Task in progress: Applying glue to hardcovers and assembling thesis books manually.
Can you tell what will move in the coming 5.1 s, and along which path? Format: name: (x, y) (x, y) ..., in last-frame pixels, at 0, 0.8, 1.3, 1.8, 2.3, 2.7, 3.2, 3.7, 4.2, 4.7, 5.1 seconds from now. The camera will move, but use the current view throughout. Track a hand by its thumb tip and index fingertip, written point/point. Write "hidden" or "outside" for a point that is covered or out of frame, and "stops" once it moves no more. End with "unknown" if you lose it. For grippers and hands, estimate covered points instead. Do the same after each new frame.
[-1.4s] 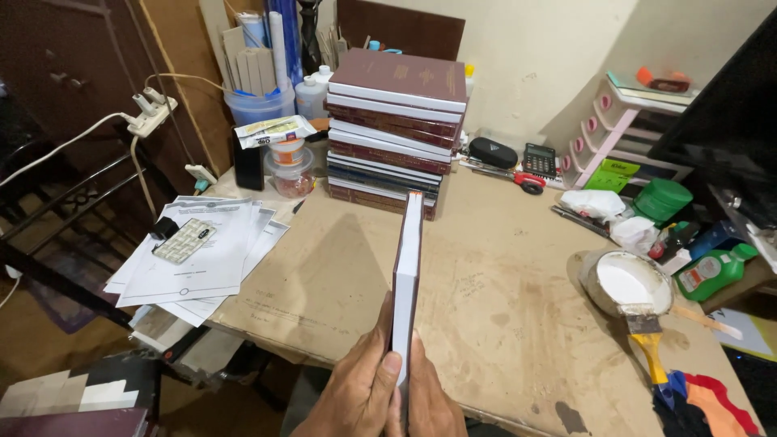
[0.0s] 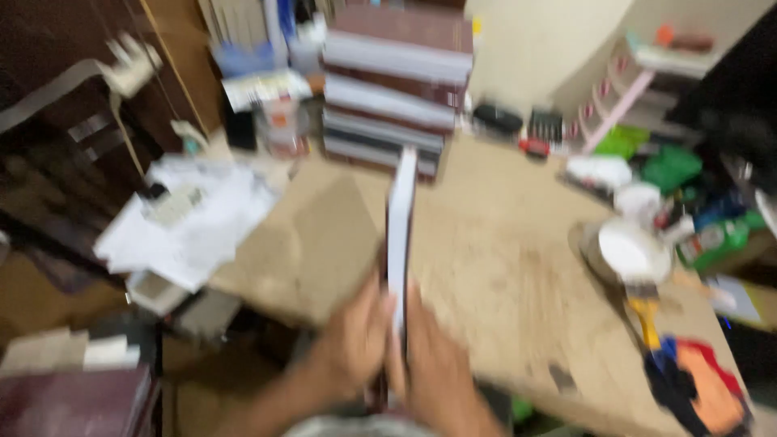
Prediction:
maroon hardcover thesis book: (398, 267) (403, 234) (400, 227) (368, 234) (361, 240) (357, 238) (413, 283) (436, 364) (461, 380) (458, 262) (388, 278)
left hand: (388, 292)/(402, 265) (389, 187)/(398, 196) (387, 180)/(389, 157) (354, 192)/(372, 184) (344, 199)/(363, 193) (337, 204)/(336, 187) (389, 287)/(409, 250) (327, 361)/(353, 299) (385, 308)/(390, 287) (402, 213)/(380, 183) (379, 234)/(329, 204)
right hand: (392, 330)/(408, 279) (398, 218)/(401, 186) (401, 224)/(402, 186) (357, 231)/(370, 199) (344, 238)/(358, 207) (334, 246)/(344, 217) (459, 272)/(505, 184) (566, 317)/(566, 294) (613, 355)/(605, 340) (500, 329)/(537, 329) (441, 391)/(445, 325)

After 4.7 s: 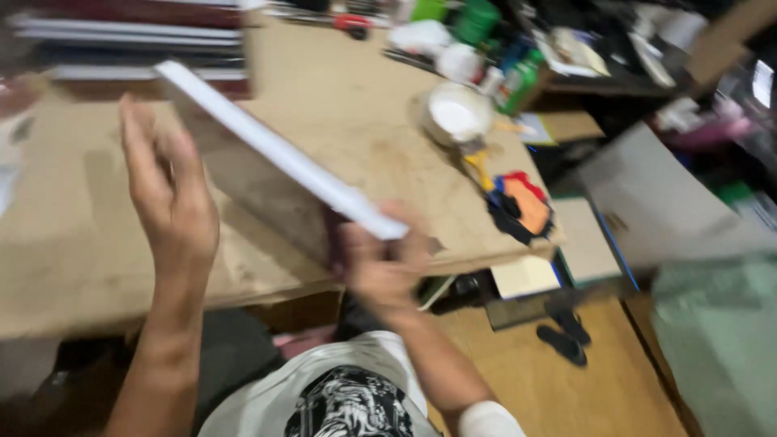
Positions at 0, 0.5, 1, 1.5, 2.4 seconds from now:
maroon hardcover thesis book: (279, 176) (198, 228) (238, 236) (229, 215) (250, 218)
multicolored cloth rag: (520, 208) (520, 208) (520, 208) (511, 198) (417, 194)
left hand: (177, 139)/(126, 106) (163, 178)/(64, 161) (144, 192)/(120, 200) (150, 135)/(100, 59) (177, 71)/(170, 66)
right hand: (350, 229)/(383, 214) (305, 319)/(289, 251) (427, 225)/(424, 223) (521, 215)/(516, 206) (420, 210)/(427, 187)

